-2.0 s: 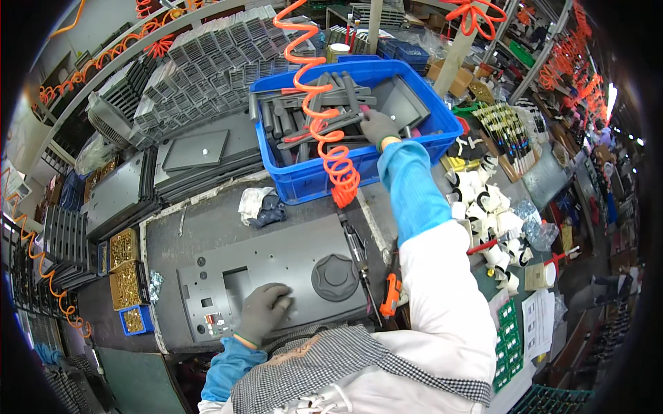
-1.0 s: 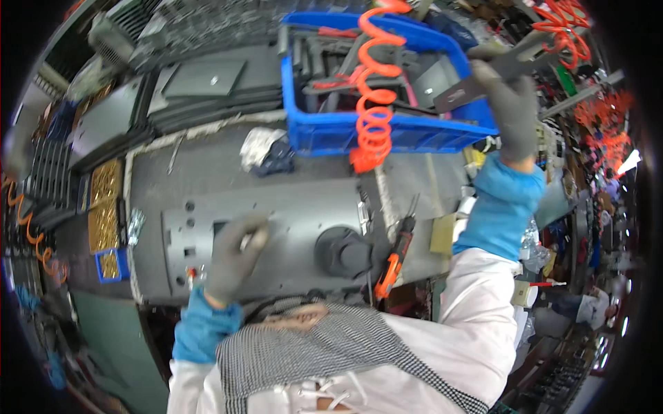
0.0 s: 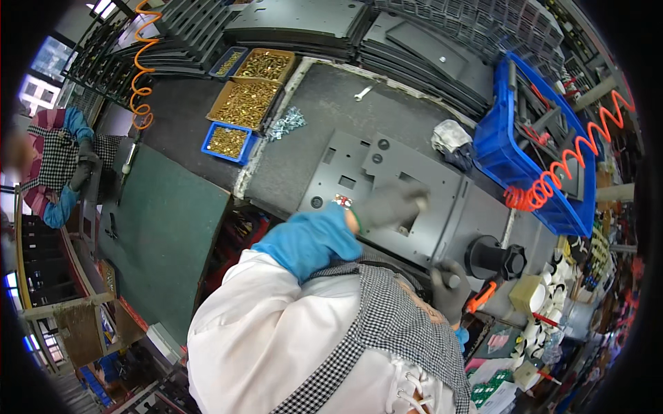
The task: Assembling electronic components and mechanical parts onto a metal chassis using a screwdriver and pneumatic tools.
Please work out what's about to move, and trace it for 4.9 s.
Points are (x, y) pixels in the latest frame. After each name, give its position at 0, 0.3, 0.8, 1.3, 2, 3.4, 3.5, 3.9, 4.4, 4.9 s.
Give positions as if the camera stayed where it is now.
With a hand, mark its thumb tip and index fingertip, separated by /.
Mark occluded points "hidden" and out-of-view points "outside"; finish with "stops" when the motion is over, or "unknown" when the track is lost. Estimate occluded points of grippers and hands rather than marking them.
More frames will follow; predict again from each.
orange and black electric screwdriver: (483, 297) (483, 297) (483, 297) (483, 297) (489, 291) (547, 297) (549, 293) (527, 254) (560, 318) (556, 303)
brass screw: hidden hidden hidden hidden (427, 190) (461, 229) (461, 227) (460, 219) (459, 211) (458, 204)
left hand: (416, 201)/(418, 190) (278, 88)/(268, 78) (276, 71)/(277, 63) (264, 72)/(265, 69) (427, 175)/(435, 180) (466, 215)/(465, 234) (467, 219)/(465, 230) (449, 233)/(456, 219) (460, 247)/(469, 233) (454, 197)/(461, 202)
right hand: (434, 271)/(441, 266) (436, 277)/(444, 271) (437, 281)/(449, 273) (431, 274)/(446, 267) (485, 297)/(500, 279) (557, 307)/(570, 274) (558, 298)/(567, 269) (503, 226)/(544, 222) (565, 314)/(585, 301) (558, 310)/(580, 280)

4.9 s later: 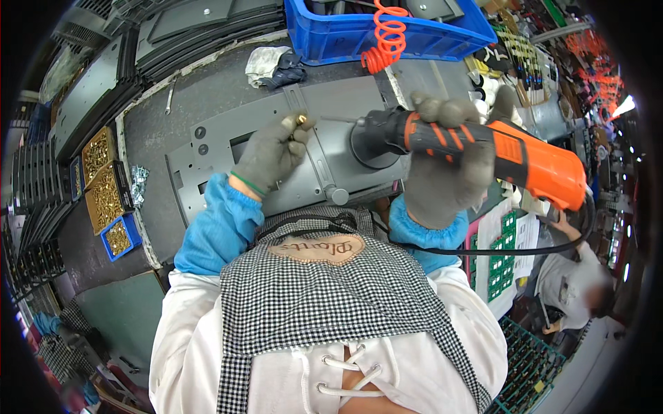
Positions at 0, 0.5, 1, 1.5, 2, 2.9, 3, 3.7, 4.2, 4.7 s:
orange and black electric screwdriver: (482, 150) (438, 115) (353, 74) (346, 64) (342, 63) (308, 48) (306, 47) (337, 43) (317, 47) (435, 135)
brass screw: (301, 119) (304, 126) (302, 100) (297, 108) (292, 114) stops
brass screw: hidden hidden hidden hidden hidden hidden hidden (278, 154) (274, 147) (298, 168)
left hand: (290, 117)/(306, 114) (287, 122)/(303, 117) (296, 107)/(304, 92) (340, 209)/(341, 191) (335, 214)/(333, 200) (326, 216)/(332, 193) (316, 204)/(323, 180) (275, 160)/(284, 150) (272, 154)/(283, 144) (298, 175)/(307, 158)
right hand: (492, 159)/(503, 94) (420, 102)/(440, 67) (303, 81)/(343, 38) (299, 76)/(309, 71) (297, 75)/(311, 56) (269, 68)/(287, 53) (268, 69)/(287, 53) (293, 60)/(306, 46) (279, 85)/(283, 50) (411, 146)/(428, 74)

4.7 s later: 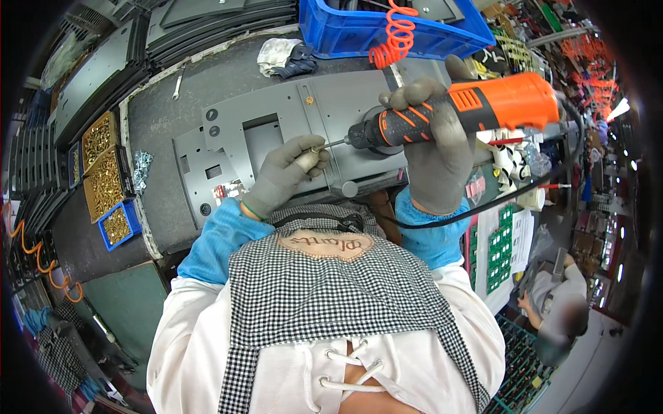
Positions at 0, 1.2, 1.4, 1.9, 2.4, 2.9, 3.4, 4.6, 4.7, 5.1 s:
grey metal chassis with black knob: (295, 129) (295, 129) (295, 129) (305, 140) (301, 131) (315, 122) (284, 128) (261, 151) stops
grey metal bracket with cylindrical post: (323, 140) (323, 140) (323, 140) (321, 147) (314, 138) (253, 103) (257, 60) (272, 80) stops
orange and black electric screwdriver: (456, 112) (387, 159) (388, 155) (565, 243) (435, 167) (424, 159) (421, 150) (363, 73) (359, 82) (348, 61)
brass screw: (314, 151) (326, 177) (325, 177) (328, 173) (319, 169) hidden hidden hidden hidden hidden
left hand: (315, 158)/(322, 142) (328, 183)/(332, 162) (328, 181)/(331, 162) (303, 202)/(290, 157) (285, 191)/(289, 145) (249, 168)/(249, 136) (224, 136)/(236, 123) (131, 149)/(133, 144) (124, 153)/(122, 150) (114, 189)/(112, 190)
right hand: (441, 115)/(447, 63) (332, 178)/(370, 113) (333, 181)/(364, 114) (550, 256)/(581, 213) (439, 164)/(431, 151) (432, 148)/(430, 132) (411, 142)/(431, 124) (374, 65)/(352, 57) (372, 62)/(350, 56) (341, 61)/(335, 46)

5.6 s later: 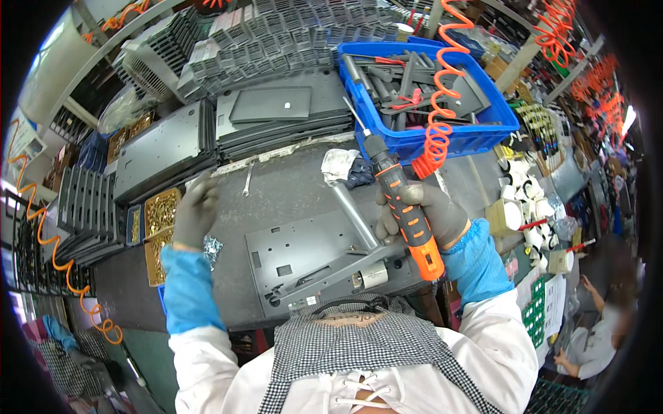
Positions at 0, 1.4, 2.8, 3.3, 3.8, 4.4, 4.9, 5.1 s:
orange and black electric screwdriver: (406, 212) (393, 201) (440, 264) (426, 343) (382, 357) (387, 353) (397, 368) (400, 365)
small grey rectangular metal plate: (271, 105) (269, 108) (320, 224) (318, 209) (311, 194) (342, 236) (349, 257) (349, 257)
brass screw: hidden (328, 104) hidden hidden (332, 236) (336, 235) hidden hidden
left hand: (206, 189)/(211, 176) (235, 116)/(239, 120) (315, 169)/(312, 179) (300, 158)/(306, 160) (283, 159)/(295, 149) (310, 161)/(309, 169) (293, 174)/(296, 179) (278, 203)/(292, 187)
right hand: (406, 191)/(382, 199) (392, 193)/(371, 195) (473, 241)/(435, 222) (436, 351)/(417, 321) (378, 362)/(370, 360) (384, 356)/(373, 353) (397, 379)/(380, 368) (400, 381)/(384, 369)

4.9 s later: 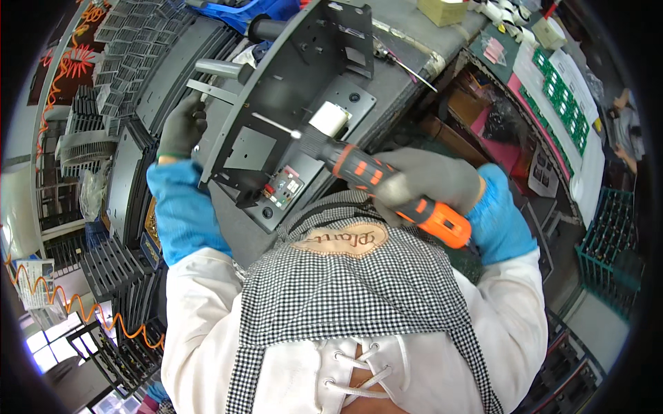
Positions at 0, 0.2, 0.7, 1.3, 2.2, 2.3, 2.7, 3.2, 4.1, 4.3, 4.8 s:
orange and black electric screwdriver: (383, 184) (371, 173) (331, 177) (369, 176) (374, 185) (371, 183) (372, 179) (375, 170) (370, 162) (365, 161) (364, 162)
brass screw: hidden hidden (199, 110) (211, 93) (301, 129) (298, 129) (296, 126) (297, 127) hidden hidden hidden
left hand: (195, 95)/(203, 97) (185, 120)/(193, 101) (189, 104)/(212, 106) (180, 109)/(213, 96) (280, 145)/(283, 139) (279, 146)/(281, 140) (284, 147)/(284, 140) (287, 152)/(286, 147) (240, 114)/(244, 117) (251, 112)/(241, 121) (246, 110)/(236, 125)
right hand: (387, 198)/(370, 199) (384, 194)/(365, 194) (337, 195)/(330, 193) (381, 186)/(346, 188) (363, 193)/(357, 189) (360, 191)/(355, 187) (359, 187)/(356, 184) (361, 173)/(359, 176) (369, 179)/(354, 172) (360, 177)/(345, 169) (360, 179)/(342, 168)

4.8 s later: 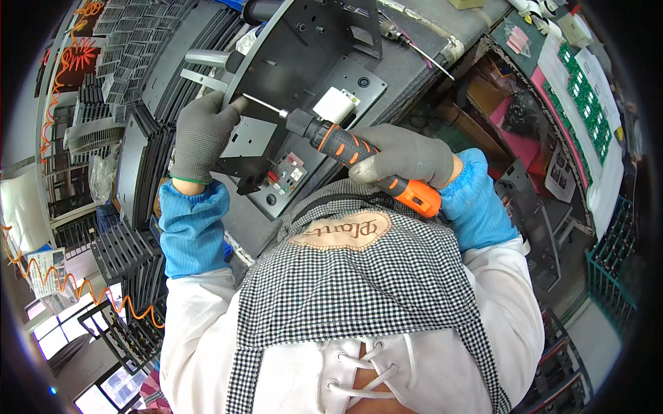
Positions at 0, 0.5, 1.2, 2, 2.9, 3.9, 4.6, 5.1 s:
grey metal chassis with black knob: (292, 88) (293, 90) (296, 86) (296, 100) (289, 98) (274, 120) stops
grey metal bracket with cylindrical post: (217, 59) (217, 59) (216, 60) (213, 91) (206, 89) stops
orange and black electric screwdriver: (363, 162) (362, 162) (353, 168) (421, 24) outside outside outside hidden
silver pneumatic screwdriver: (390, 30) (390, 30) (390, 30) (390, 30) (390, 30) hidden hidden outside
small grey rectangular metal plate: (204, 81) (204, 81) (200, 78) (192, 94) (189, 102) (201, 102) stops
left hand: (241, 103)/(232, 117) (238, 105)/(230, 115) (230, 108)/(221, 109) (218, 145)/(211, 141) (231, 151)/(222, 145) (190, 271)/(188, 272) (206, 206)/(204, 203) (177, 202)/(182, 194)
right hand: (358, 180)/(341, 165) (351, 182)/(348, 174) (345, 192)/(336, 179) (417, 23)/(426, 12) (384, 36)/(372, 17) (315, 36)/(311, 17) unknown

